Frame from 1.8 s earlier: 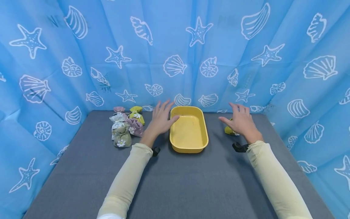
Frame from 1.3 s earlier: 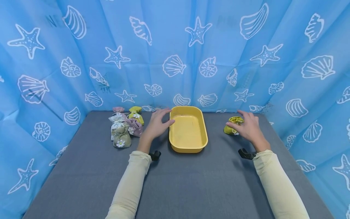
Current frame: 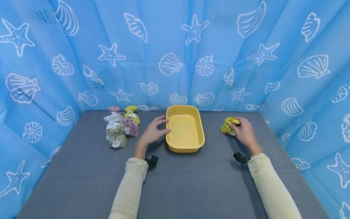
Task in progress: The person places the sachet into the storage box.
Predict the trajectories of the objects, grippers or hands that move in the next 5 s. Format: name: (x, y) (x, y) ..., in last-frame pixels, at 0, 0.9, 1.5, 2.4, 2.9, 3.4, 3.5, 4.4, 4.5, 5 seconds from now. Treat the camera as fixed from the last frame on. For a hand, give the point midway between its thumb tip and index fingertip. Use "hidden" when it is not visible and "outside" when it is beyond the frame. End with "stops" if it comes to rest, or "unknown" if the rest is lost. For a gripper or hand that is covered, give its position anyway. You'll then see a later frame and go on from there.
yellow drawstring sachet: (229, 127) (224, 124) (214, 112) (190, 108) (189, 113) stops
left hand: (173, 125) (173, 125) (173, 125) (173, 125) (173, 125) (173, 125) (173, 125) (170, 120) stops
right hand: (235, 121) (232, 117) (222, 104) (196, 100) (193, 104) (192, 105) (192, 105) (202, 109) (202, 112) (202, 129)

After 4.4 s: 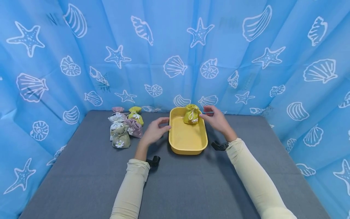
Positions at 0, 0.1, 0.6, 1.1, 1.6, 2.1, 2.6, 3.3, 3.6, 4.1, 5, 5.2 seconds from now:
mauve drawstring sachet: (135, 128) (135, 128) (135, 128) (135, 128) (135, 128) (135, 128) (139, 129) (143, 121) (147, 117) (161, 108) (190, 116) (191, 119)
left hand: (174, 122) (173, 122) (174, 120) (166, 115) (148, 115) (140, 120) (138, 125) (140, 113) (144, 108) (159, 99) (193, 107) (195, 111)
right hand: (205, 111) (206, 115) (205, 131) stops

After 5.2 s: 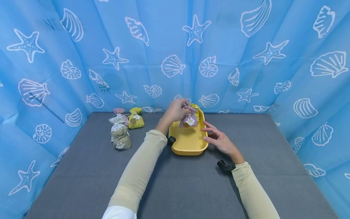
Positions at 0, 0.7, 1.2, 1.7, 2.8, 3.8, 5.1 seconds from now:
mauve drawstring sachet: (189, 119) (194, 124) stops
left hand: (195, 110) (199, 115) (200, 117) (202, 115) (161, 117) (126, 123) (128, 129)

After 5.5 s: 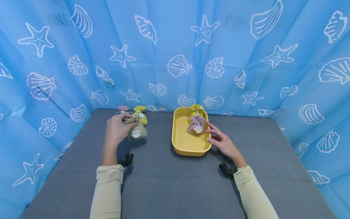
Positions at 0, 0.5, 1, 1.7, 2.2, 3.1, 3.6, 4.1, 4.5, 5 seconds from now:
olive drawstring sachet: (137, 130) (148, 119) (168, 117) (190, 126) (194, 133) (199, 139) stops
left hand: (138, 121) (149, 109) (172, 106) (197, 118) (203, 124) (203, 129) (206, 129) (196, 120) (179, 117) (150, 111)

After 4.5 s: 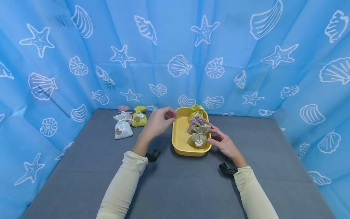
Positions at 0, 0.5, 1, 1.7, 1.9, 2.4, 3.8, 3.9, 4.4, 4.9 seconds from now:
white drawstring sachet: (123, 128) (123, 128) (123, 128) (123, 128) (123, 128) (125, 128) (139, 115) (141, 114) (154, 110) (169, 107)
left hand: (179, 117) (150, 111) (133, 115) (122, 117) (121, 118) (125, 123) (136, 109) (140, 108) (156, 104) (174, 99)

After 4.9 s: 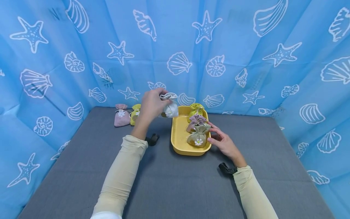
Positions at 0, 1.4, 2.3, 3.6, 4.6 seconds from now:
white drawstring sachet: (171, 108) (187, 112) (185, 116) stops
left hand: (174, 98) (189, 104) (190, 106) (155, 105) (139, 111)

